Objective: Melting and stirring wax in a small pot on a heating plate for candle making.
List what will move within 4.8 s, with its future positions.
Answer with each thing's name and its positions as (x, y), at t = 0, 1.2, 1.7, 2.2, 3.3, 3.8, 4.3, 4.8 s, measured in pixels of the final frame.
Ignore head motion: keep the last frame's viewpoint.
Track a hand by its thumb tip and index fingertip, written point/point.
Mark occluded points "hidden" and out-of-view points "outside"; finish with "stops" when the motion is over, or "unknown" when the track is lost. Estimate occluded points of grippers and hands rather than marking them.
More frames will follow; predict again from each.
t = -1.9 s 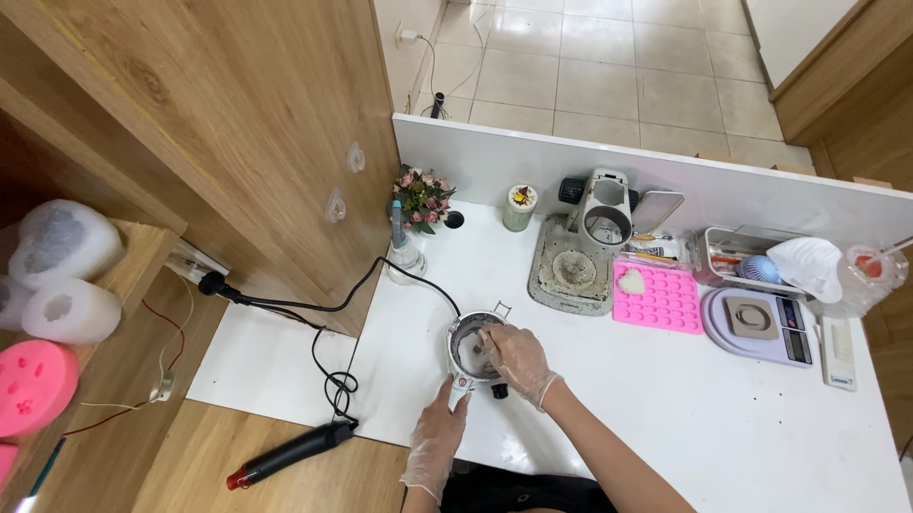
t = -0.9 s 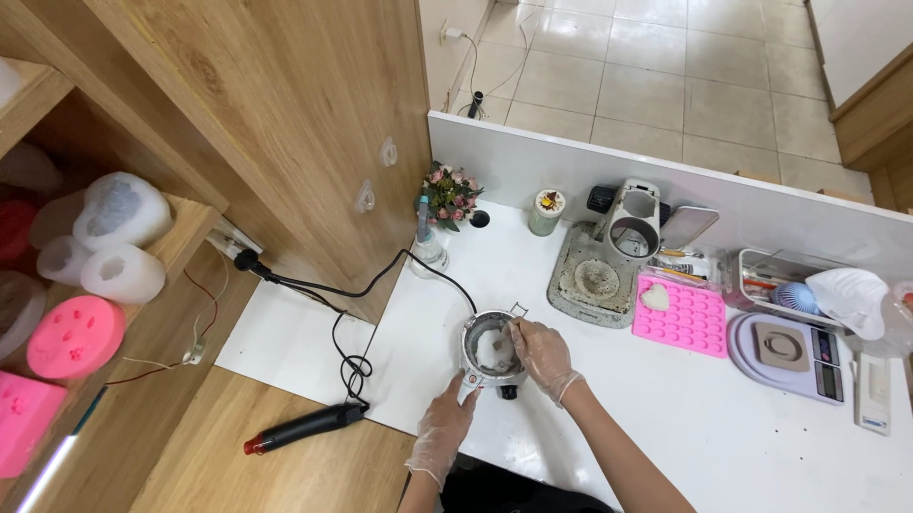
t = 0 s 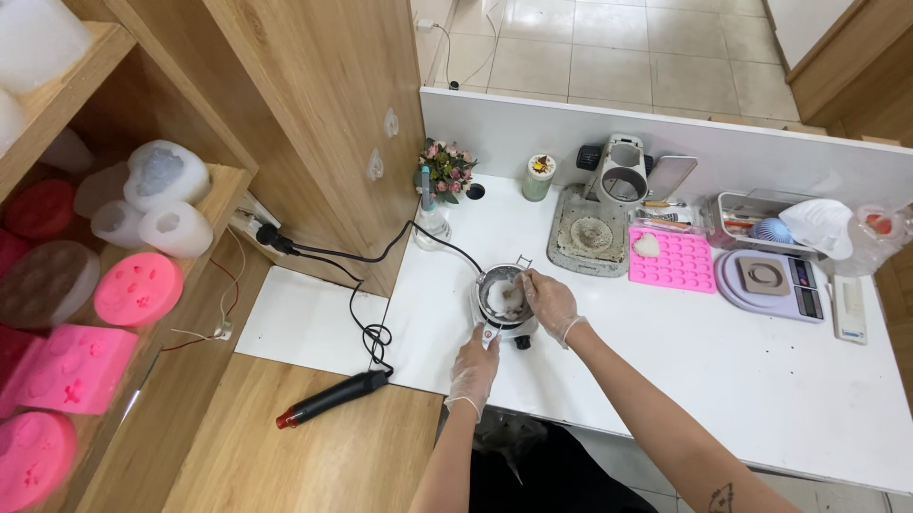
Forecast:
small gold spoon: (515, 286) (537, 292) (536, 291) (529, 292) (527, 290) (526, 289) (528, 271) (534, 277)
right hand: (524, 277)/(521, 284) (551, 283)/(542, 292) (550, 279)/(543, 287) (544, 281)/(536, 287) (542, 273)/(535, 285) (531, 276)/(529, 284) (539, 260)/(537, 264) (547, 261)/(539, 271)

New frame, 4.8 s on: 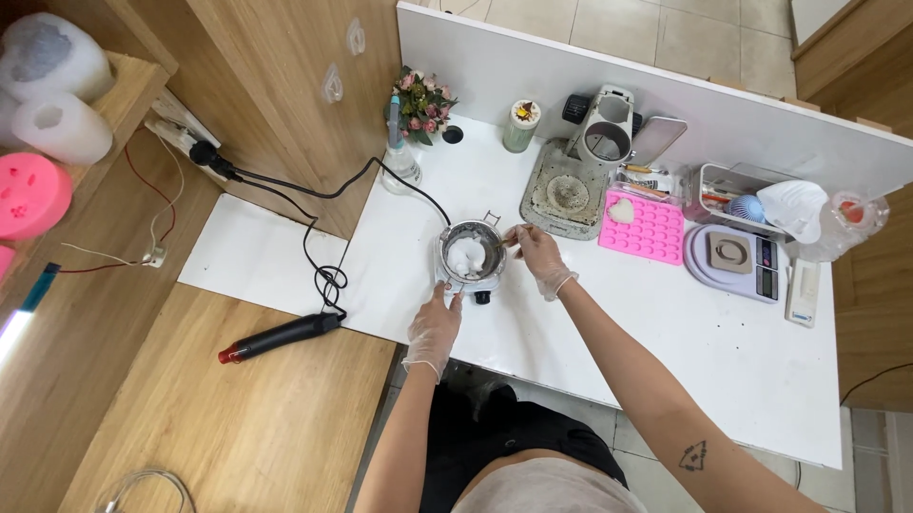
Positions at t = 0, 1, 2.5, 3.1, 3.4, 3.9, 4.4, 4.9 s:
small gold spoon: (502, 242) (493, 242) (485, 246) (486, 248) (485, 252) (486, 249) (493, 243) (497, 250)
right hand: (518, 227)/(509, 236) (506, 236)/(501, 241) (493, 233)/(490, 245) (494, 231)/(488, 241) (495, 235)/(487, 244) (501, 233)/(494, 241) (515, 226)/(505, 235) (512, 238)/(504, 244)

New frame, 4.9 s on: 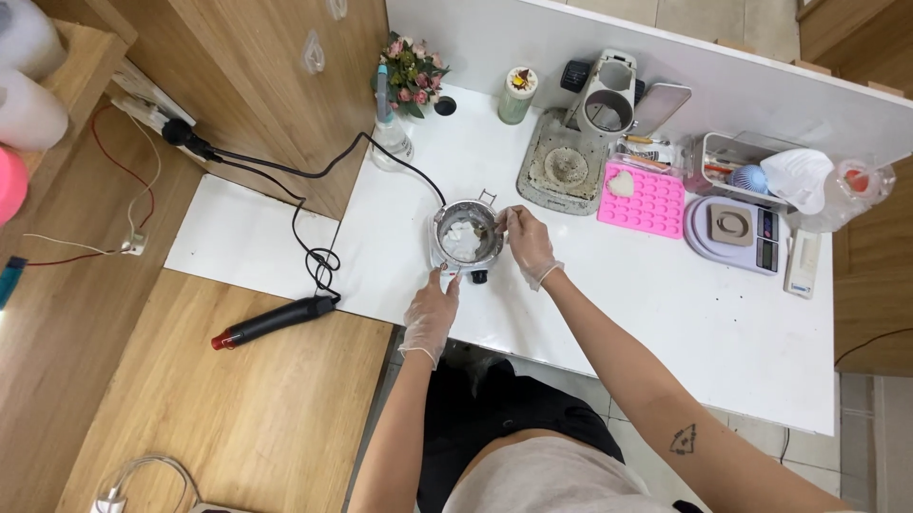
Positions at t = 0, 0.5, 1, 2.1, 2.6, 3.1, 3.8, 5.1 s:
left hand: (456, 278)/(437, 272) (457, 280)/(436, 274) (456, 281)/(435, 276) (454, 281)/(433, 278) (456, 281)/(435, 277) (458, 281)/(436, 277) (460, 285)/(438, 282) (473, 257)/(473, 220)
right hand: (508, 214)/(500, 219) (509, 206)/(499, 216) (494, 223)/(488, 230) (512, 210)/(502, 219) (504, 209)/(494, 217) (512, 217)/(504, 227) (498, 222)/(493, 216) outside

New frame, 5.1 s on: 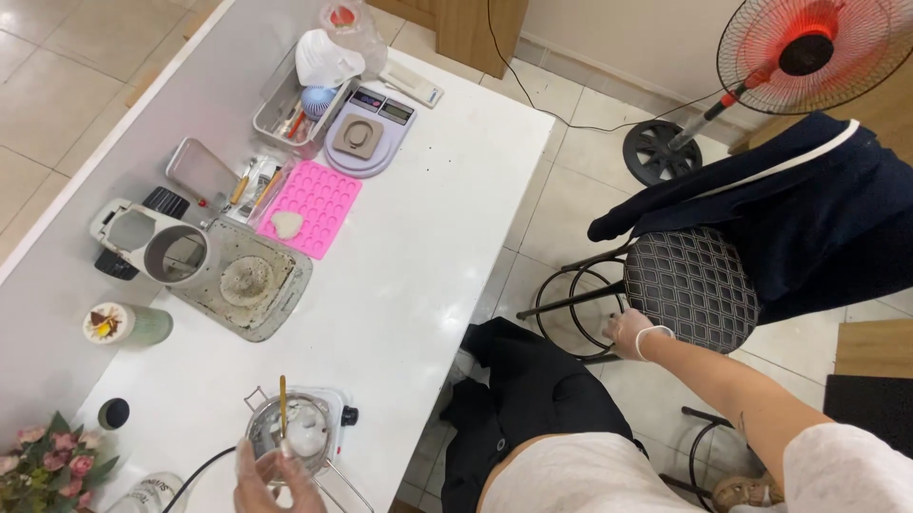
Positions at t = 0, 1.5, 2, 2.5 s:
left hand: (288, 455)/(241, 448) (350, 472)/(308, 483) outside outside

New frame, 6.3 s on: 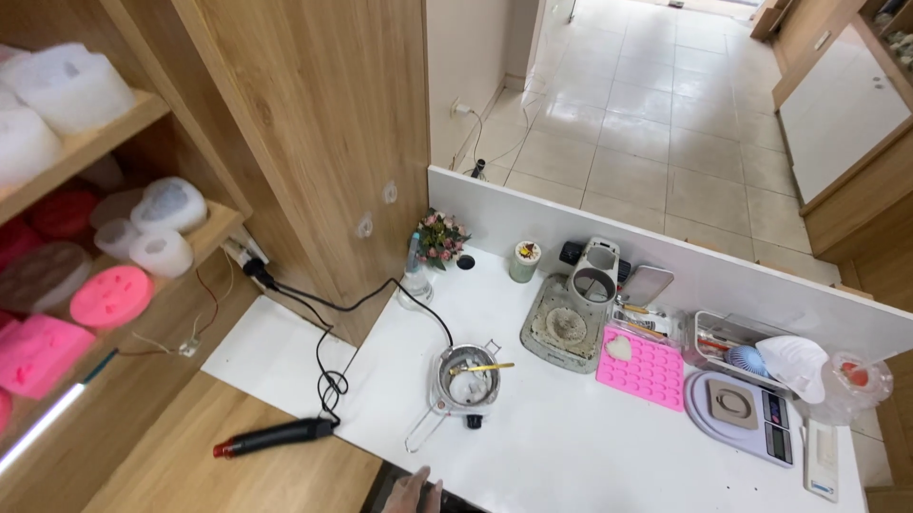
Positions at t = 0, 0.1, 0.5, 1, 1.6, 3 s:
left hand: (438, 478)/(426, 465) (443, 478)/(430, 463) (462, 459)/(436, 431) (457, 420)/(431, 393) (460, 425)/(453, 391) (461, 426)/(454, 393)

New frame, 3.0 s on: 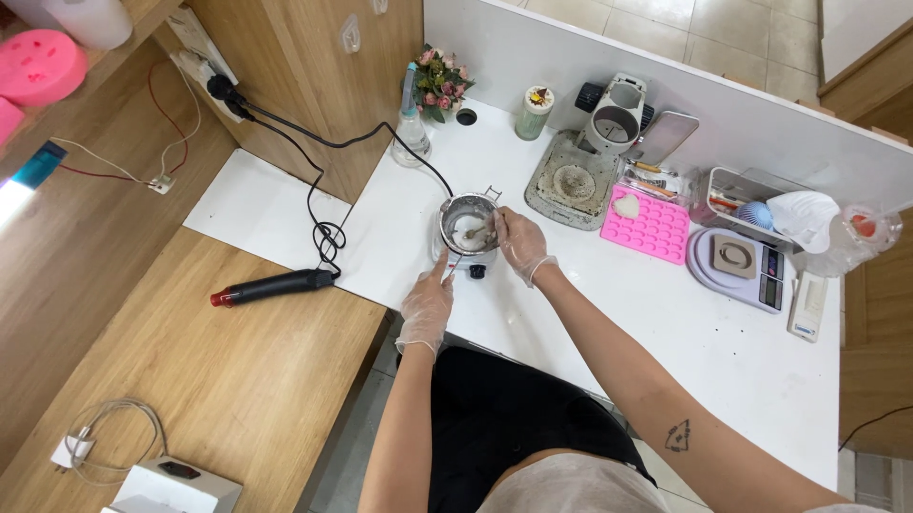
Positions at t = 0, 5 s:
small gold spoon: (482, 229) (499, 186)
left hand: (450, 280)/(445, 250) (455, 262)/(448, 232)
right hand: (492, 215)/(490, 224) (502, 192)/(506, 195)

